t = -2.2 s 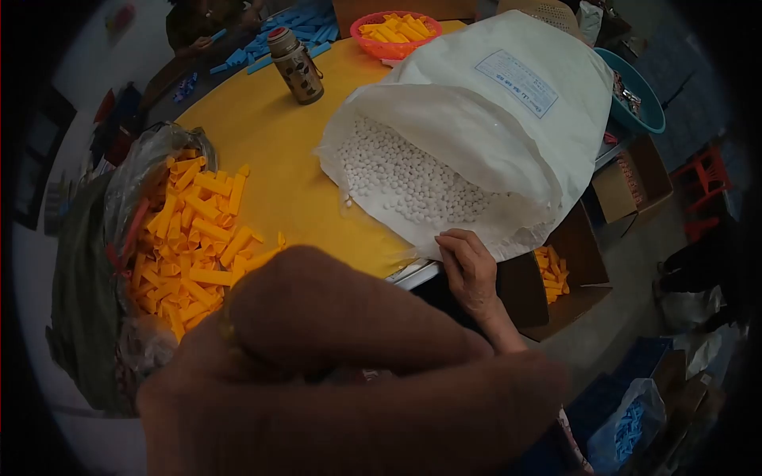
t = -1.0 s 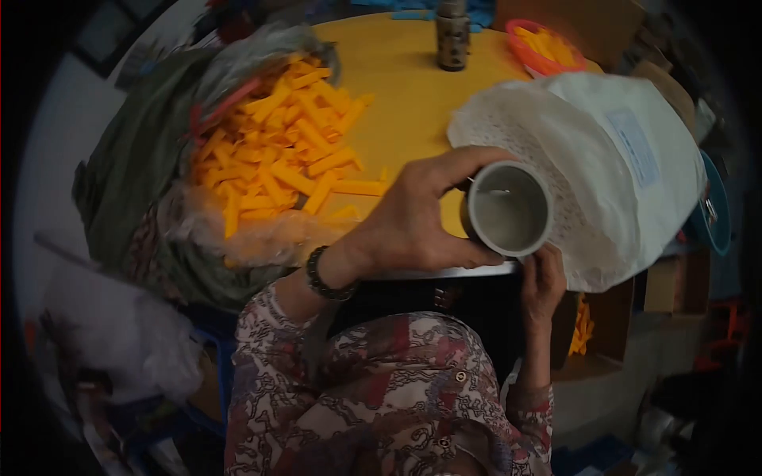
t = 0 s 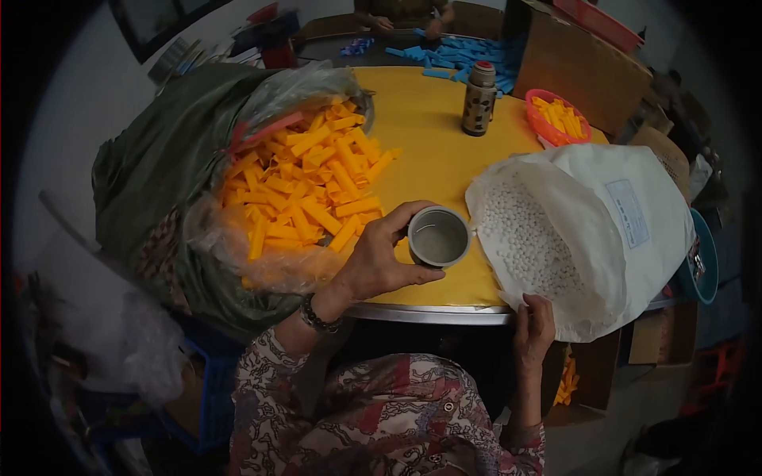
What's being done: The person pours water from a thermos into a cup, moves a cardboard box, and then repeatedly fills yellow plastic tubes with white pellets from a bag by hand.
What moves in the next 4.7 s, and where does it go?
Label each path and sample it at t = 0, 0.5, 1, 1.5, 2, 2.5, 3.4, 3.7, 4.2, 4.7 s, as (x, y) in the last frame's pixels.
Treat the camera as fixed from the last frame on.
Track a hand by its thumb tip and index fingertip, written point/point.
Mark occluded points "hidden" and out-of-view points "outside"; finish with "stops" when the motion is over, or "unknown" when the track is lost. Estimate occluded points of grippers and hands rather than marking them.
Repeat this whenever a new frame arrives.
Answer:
metal thermos cup: (437, 237) (464, 184) (436, 123) (412, 96) (409, 90) (393, 86) (383, 93) stops
patterned steel thermos with red stopper: (479, 100) (479, 100) (479, 100) (479, 100) (480, 99) (481, 102) (384, 46) (356, 61) (352, 64) (355, 68)
left hand: (439, 282)/(438, 213) (463, 219)/(454, 165) (442, 140)/(430, 114) (420, 109)/(405, 92) (417, 102)/(403, 88) (402, 97)/(385, 84) (393, 100)/(371, 93) (389, 101)/(383, 97) (384, 111)/(385, 99) (387, 104)/(374, 100)
right hand: (526, 308)/(529, 298) (529, 308)/(534, 295) (522, 295)/(527, 275) (527, 131)/(534, 102) (477, 102)/(503, 83) (470, 101)/(488, 87) (374, 48)/(393, 33) (347, 64)/(365, 49) (345, 76)/(363, 60) (416, 63)/(430, 52)

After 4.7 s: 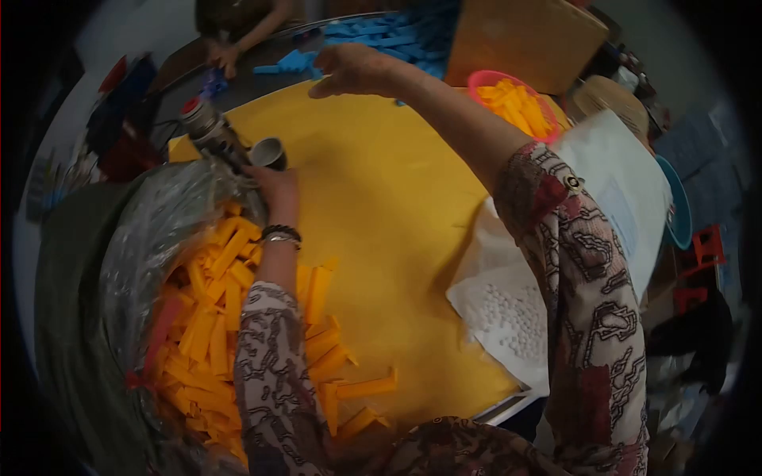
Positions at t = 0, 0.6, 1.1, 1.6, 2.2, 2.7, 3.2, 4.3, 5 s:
cardboard box of yellow tubes: (589, 370) (589, 370) (589, 370) (589, 370) (588, 345) (590, 332) (589, 329) (609, 317) (609, 317)
cardboard box of labeled candy tubes: (649, 282) (649, 282) (649, 282) (649, 282) (649, 282) (649, 282) (649, 282) (647, 273) (638, 270)
left hand: (279, 161)/(259, 160) (404, 173)/(363, 154) (502, 232)/(496, 219) (605, 325)/(617, 305) (597, 351)/(607, 347) (599, 354)/(608, 347) (626, 382)/(638, 374) (644, 264)/(647, 255) (639, 263)/(645, 252)
right hand: (306, 100)/(320, 67) (673, 245)/(670, 238) (620, 325)/(629, 312) (576, 389)/(580, 390) (567, 374)/(564, 373) (585, 363)/(583, 363) (583, 362)/(582, 364) (633, 296)/(624, 304) (633, 291)/(624, 294)

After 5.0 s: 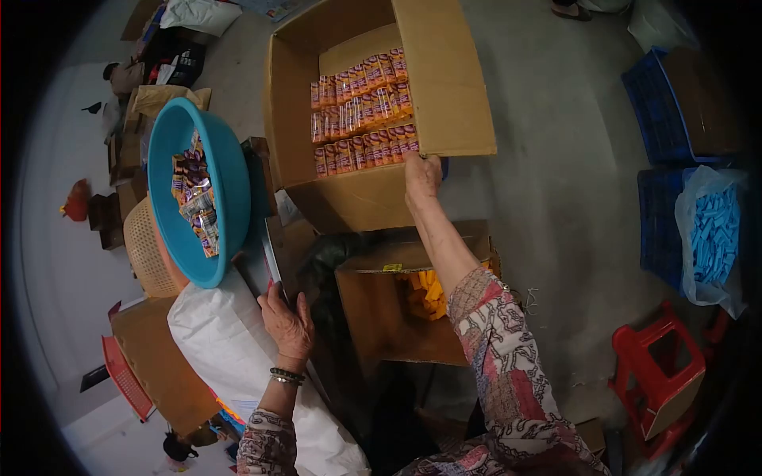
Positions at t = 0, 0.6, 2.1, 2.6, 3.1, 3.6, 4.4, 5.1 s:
cardboard box of labeled candy tubes: (367, 117) (378, 125) (360, 114) (366, 132) stops
left hand: (300, 296)/(277, 281) (284, 289)/(261, 275) (299, 298)/(276, 281) (301, 295)/(276, 277) (299, 293)/(272, 277) (290, 310)/(269, 297) outside outside
right hand: (410, 151)/(421, 155) (450, 171)/(462, 168) (422, 170)/(443, 171) (447, 218)/(456, 205) (446, 329)/(444, 316) (421, 409)/(419, 401) outside outside

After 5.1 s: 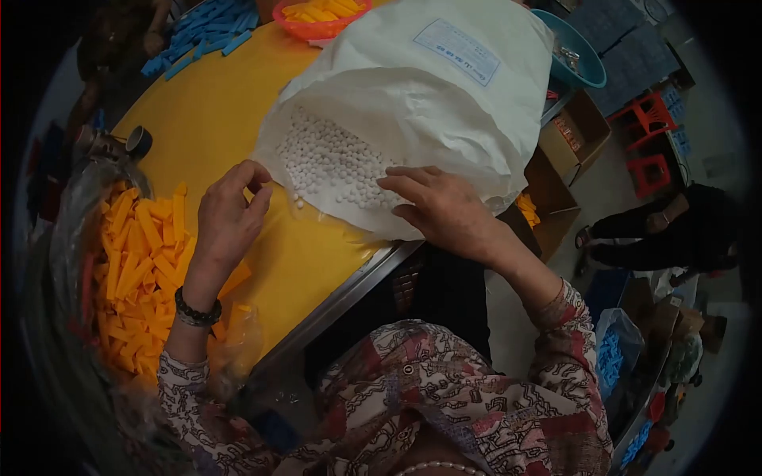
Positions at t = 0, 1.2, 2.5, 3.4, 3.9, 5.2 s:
yellow plastic tube: hidden hidden (363, 159) (354, 179) (363, 170) (353, 188)
left hand: (265, 190)/(260, 183) (196, 228)/(188, 216) (362, 175)/(365, 152) (364, 190)/(359, 171) (368, 185)/(359, 171) (358, 198)/(356, 171)
right hand: (402, 210)/(387, 182) (358, 167)/(365, 156) (385, 159)/(380, 134) (374, 149)/(363, 152) (378, 132)/(367, 122) (380, 157)/(358, 152)

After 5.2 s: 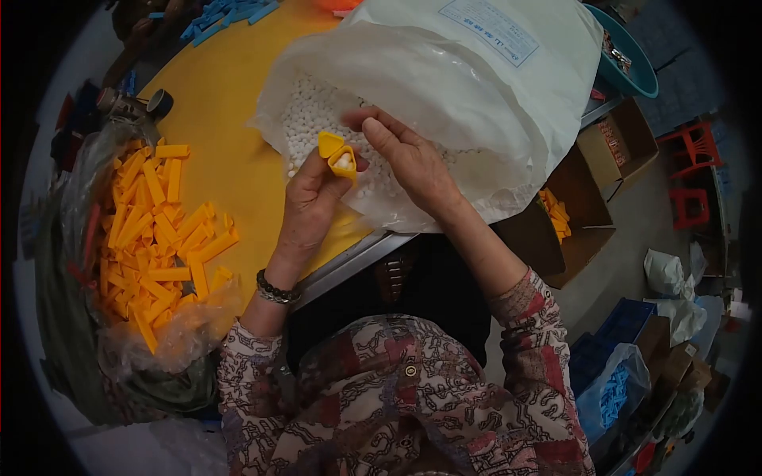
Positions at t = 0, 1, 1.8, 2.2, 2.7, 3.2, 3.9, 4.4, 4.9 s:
yellow plastic tube: (341, 158) (353, 175) (386, 205) (406, 224) (420, 226) (576, 206) hidden hidden hidden
yellow plastic tube: hidden hidden hidden hidden hidden hidden (266, 196) (346, 161) (374, 136)
left hand: (344, 169)/(347, 139) (345, 174)/(364, 159) (372, 202)/(370, 192) (395, 218)/(392, 206) (409, 229)/(405, 217) (211, 238)/(209, 214) (272, 207)/(269, 184) (341, 173)/(336, 159) (372, 153)/(370, 132)
right hand: (369, 123)/(350, 119) (383, 193)/(374, 168) (408, 212)/(398, 192) (426, 232)/(418, 213) (448, 219)/(432, 221) (596, 207)/(592, 208) (492, 237)/(499, 227) (429, 150)/(422, 133) (386, 142)/(386, 118)

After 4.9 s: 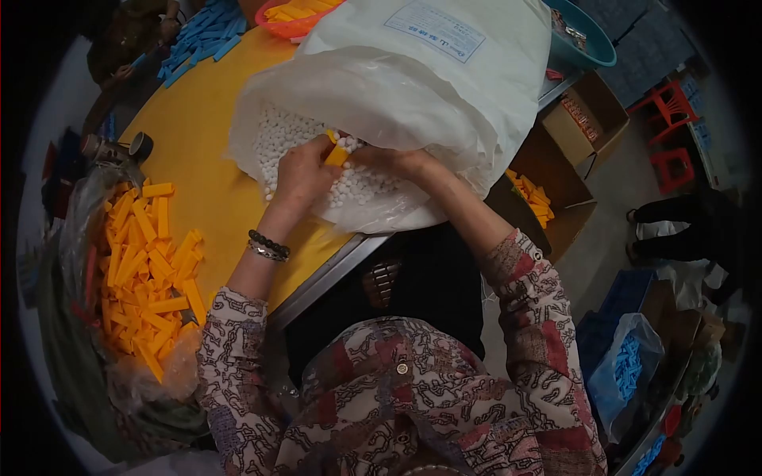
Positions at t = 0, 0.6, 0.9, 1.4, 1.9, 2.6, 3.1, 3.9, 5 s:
yellow plastic tube: (337, 151) (318, 165) (309, 165) (305, 166) (303, 175) (302, 189) (311, 179) (305, 196) (384, 232)
left hand: (337, 168)/(333, 149) (324, 177)/(321, 153) (321, 181)/(317, 155) (317, 180)/(315, 158) (316, 190)/(315, 165) (309, 203)/(313, 181) (315, 191)/(320, 165) (302, 189)/(315, 176) (332, 253)/(319, 229)
right hand: (348, 155)/(346, 133) (328, 154)/(320, 139) (327, 155)/(318, 142) (343, 150)/(335, 140) (343, 155)/(336, 144) (343, 165)/(343, 157) (322, 170)/(320, 164) (327, 185)/(309, 162) (423, 213)/(421, 194)

